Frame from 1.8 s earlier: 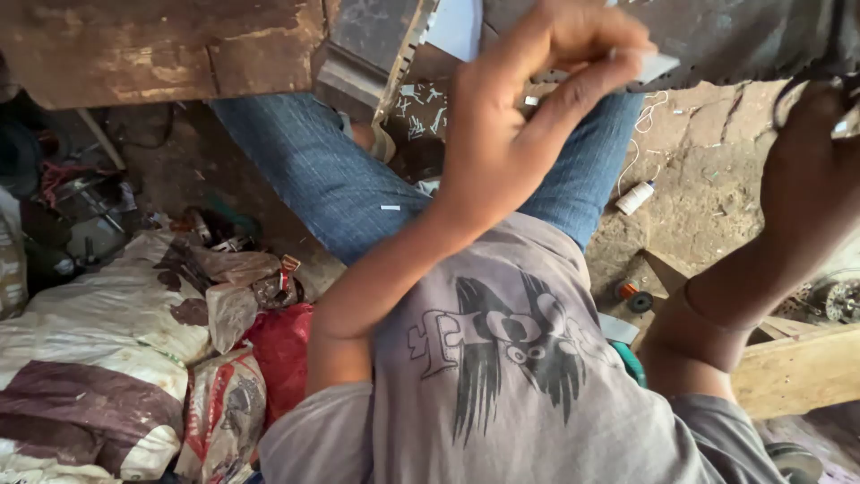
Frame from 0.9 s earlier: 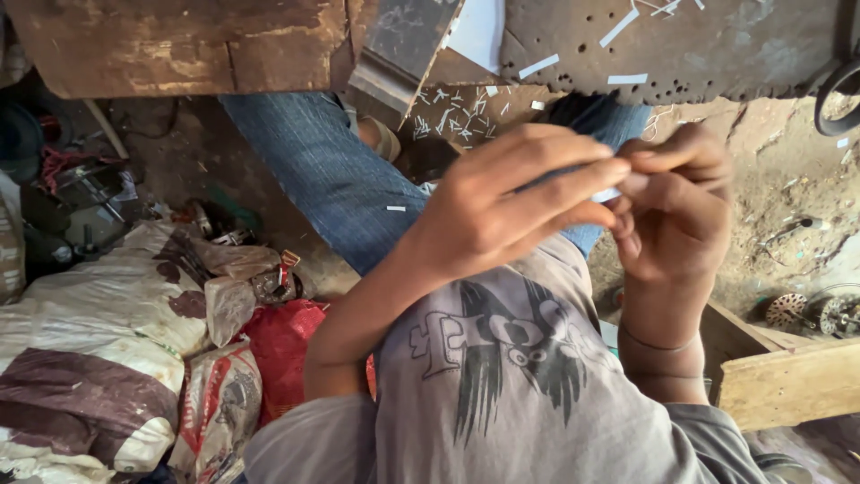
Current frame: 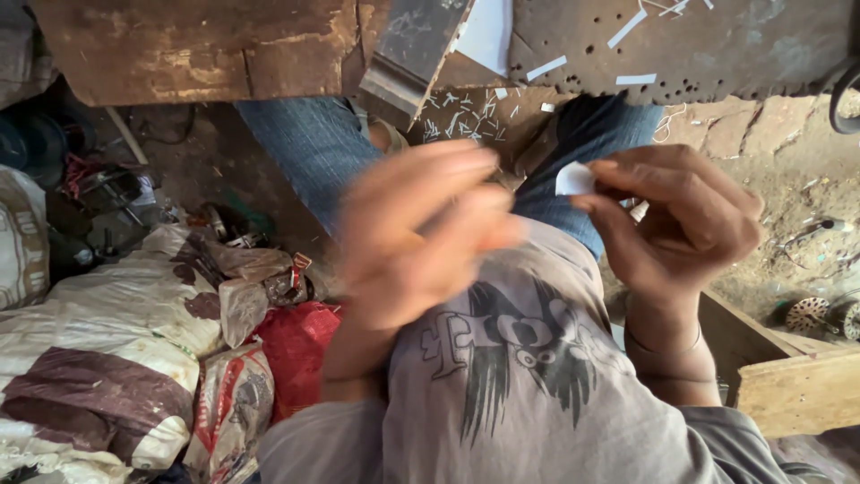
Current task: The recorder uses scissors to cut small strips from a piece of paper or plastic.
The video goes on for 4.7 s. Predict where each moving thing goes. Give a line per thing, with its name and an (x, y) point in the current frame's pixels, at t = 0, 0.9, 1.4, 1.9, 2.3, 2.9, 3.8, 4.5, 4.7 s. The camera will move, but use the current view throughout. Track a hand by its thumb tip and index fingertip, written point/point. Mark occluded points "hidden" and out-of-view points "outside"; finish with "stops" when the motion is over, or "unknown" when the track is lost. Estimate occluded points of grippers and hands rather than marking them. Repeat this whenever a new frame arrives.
large black metal scissors: (847, 91) (847, 91) (847, 91) (847, 91) (847, 91) (850, 125) (796, 145) (626, 153) (622, 150)
slotted metal stator block: (414, 54) (463, 24) (422, 42) (429, 50) (413, 52) (422, 50) (412, 50) stops
small white insulation paper piece: (575, 179) (485, 69) (471, 43) hidden hidden hidden hidden hidden hidden
left hand: (551, 230)/(522, 189) (444, 18)/(451, 48) (375, 139)/outside (422, 142)/(409, 7) (478, 72)/(399, 18) (470, 47)/(354, 11) unknown
right hand: (572, 184)/(604, 171) (502, 80)/(514, 68) (508, 44)/(502, 37) (497, 56)/(545, 44) (588, 44)/(573, 49) (782, 46)/(775, 48) (684, 197)/(692, 187) (586, 264)/(652, 154) (582, 265)/(646, 148)

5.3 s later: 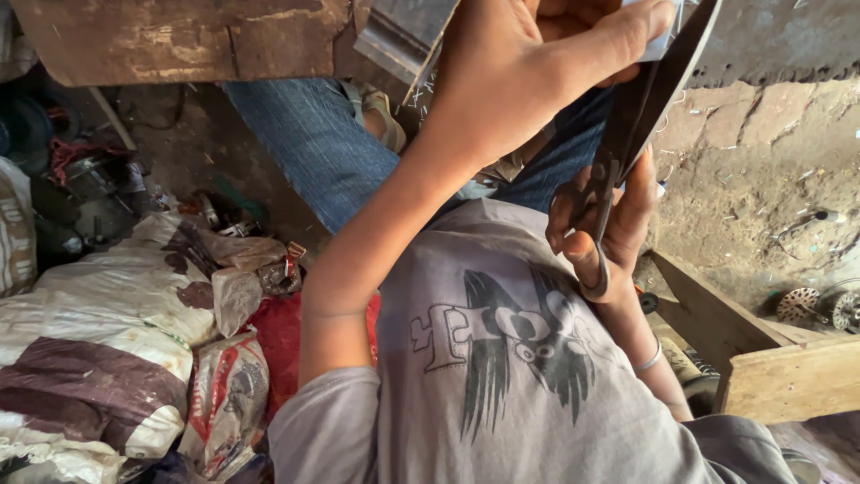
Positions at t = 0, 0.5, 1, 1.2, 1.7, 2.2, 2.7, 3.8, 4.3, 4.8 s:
large black metal scissors: (623, 141) (617, 143) (627, 150) (639, 172) (634, 184) (629, 167) (631, 182) (668, 173) (739, 150) (854, 111)
small white insulation paper piece: (654, 30) (658, 41) (664, 14) (667, 9) (686, 30) (675, 30) (674, 18) (664, 30) (662, 94) (613, 161)
left hand: (654, 18)/(643, 21) outside/(653, 16) (663, 8)/(647, 23) (649, 3)/(657, 4) (659, 34)/(678, 24) (656, 17)/(676, 17) (642, 18)/(655, 24) (644, 36)/(666, 14) (633, 124)/(637, 122) (610, 201)/(609, 160)
right hand: (572, 254)/(650, 153) (562, 237)/(647, 148) (576, 239)/(657, 149) (589, 268)/(658, 165) (615, 285)/(666, 188) (570, 246)/(640, 148) (606, 287)/(655, 181) (619, 242)/(674, 151) (832, 131)/(819, 101) (634, 163)/(642, 161)

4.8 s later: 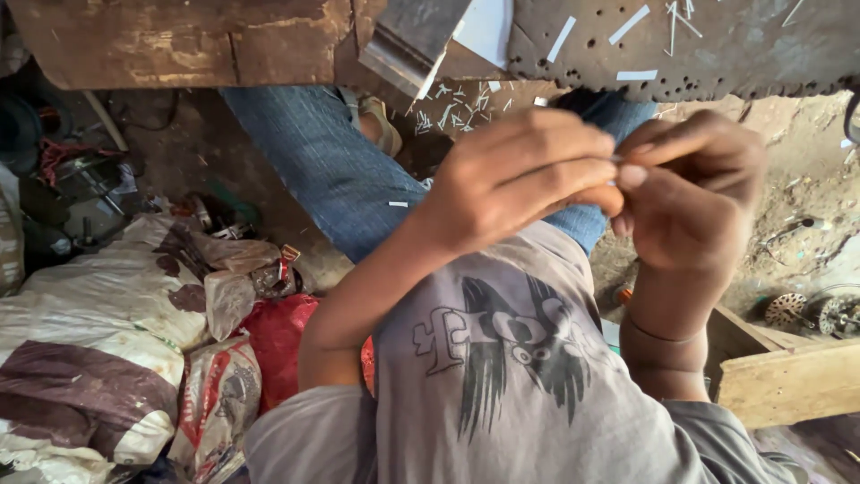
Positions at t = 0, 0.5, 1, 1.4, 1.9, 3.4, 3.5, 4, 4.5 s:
large black metal scissors: (853, 118) hidden hidden hidden hidden hidden hidden (717, 159) (631, 143)
slotted metal stator block: (411, 40) (411, 40) (439, 41) (427, 43) (426, 50) (418, 33) stops
small white insulation paper piece: (617, 164) (536, 56) (486, 53) hidden hidden hidden hidden hidden hidden
left hand: (614, 203)/(615, 163) (469, 177)/(448, 143) (334, 99)/outside (318, 77)/outside (327, 84)/outside (638, 74)/(651, 41) (688, 25)/outside outside (655, 16)/(645, 13)
right hand: (637, 166)/(645, 164) (541, 72)/(571, 54) (505, 34)/(506, 35) (517, 38)/(518, 35) (516, 10)/(528, 15) (844, 149)/(845, 138) (822, 149)/(838, 139) (643, 228)/(650, 184) (596, 255)/(657, 141)

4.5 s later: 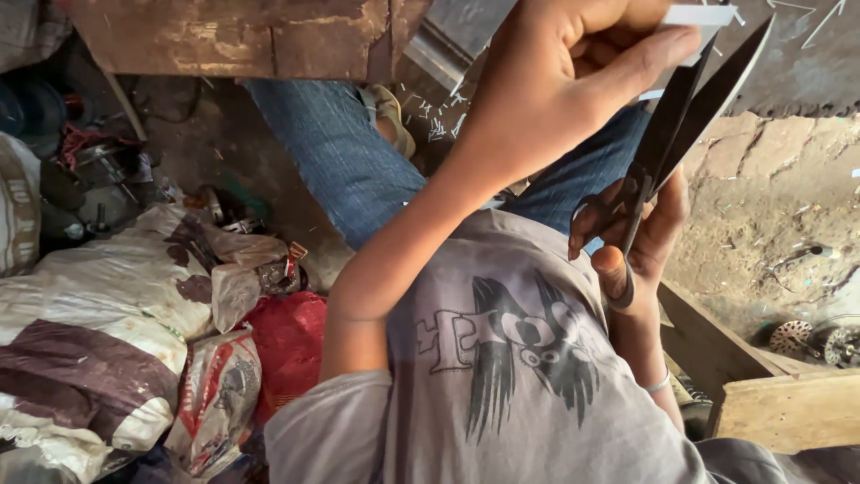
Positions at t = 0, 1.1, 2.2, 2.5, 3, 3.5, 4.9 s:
large black metal scissors: (650, 161) (636, 162) (647, 195) (653, 201) (655, 198) (664, 207) (817, 184)
small white insulation paper piece: (699, 24) (694, 33) (706, 43) (710, 54) (740, 58) (726, 28) (671, 49)
left hand: (687, 40)/(676, 37) (698, 43)/(676, 61) (666, 42)/(701, 36) (692, 68)/(719, 36) (710, 81)/(736, 56) (699, 52)/(706, 33) (660, 70)/(673, 51)
right hand: (611, 268)/(675, 162) (574, 237)/(666, 154) (622, 293)/(655, 200) (626, 298)/(686, 213) (609, 280)/(676, 200) (621, 292)/(673, 199) (742, 198)/(812, 168)

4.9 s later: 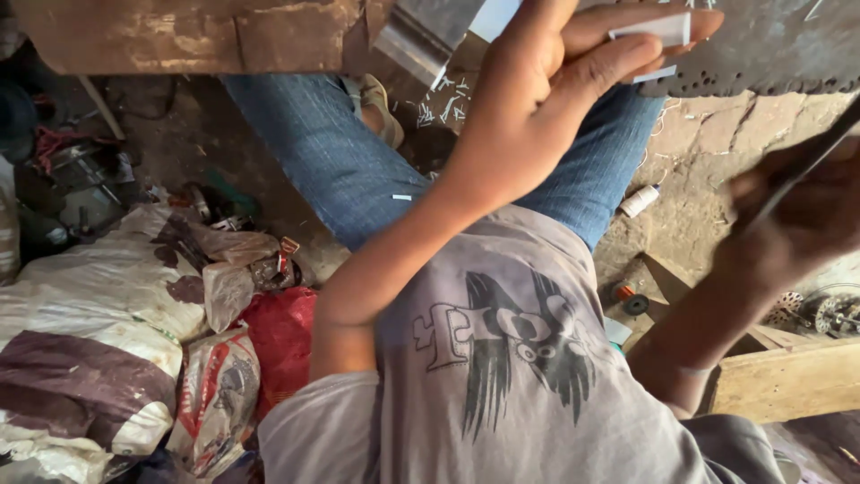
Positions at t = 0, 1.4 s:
large black metal scissors: (810, 164) (802, 131)
small white insulation paper piece: (654, 31) (591, 161)
left hand: (644, 54)/(657, 33) (603, 192)/(577, 163)
right hand: (733, 180)/(804, 146) (567, 193)/(604, 152)

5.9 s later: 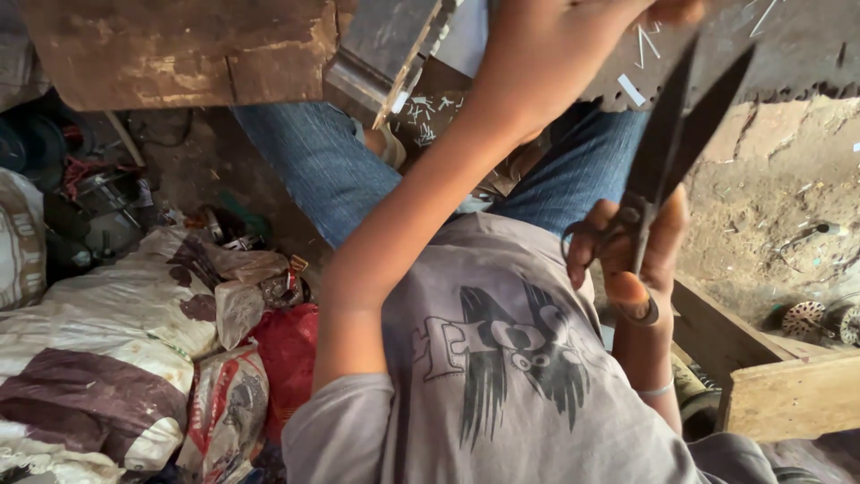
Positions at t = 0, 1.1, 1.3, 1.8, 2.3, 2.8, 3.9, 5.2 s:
large black metal scissors: (648, 191) (647, 194) (617, 198) (620, 202) (618, 183) (621, 167) (600, 164) (809, 104)
small white insulation paper piece: hidden (622, 51) (632, 27) (648, 63) (643, 41) (631, 33) (625, 50) (599, 167)
right hand: (628, 288)/(666, 176) (602, 277)/(681, 195) (605, 294)/(652, 193) (613, 292)/(661, 194) (573, 262)/(636, 186) (579, 261)/(662, 159) (548, 241)/(633, 163) (614, 163)/(621, 173)

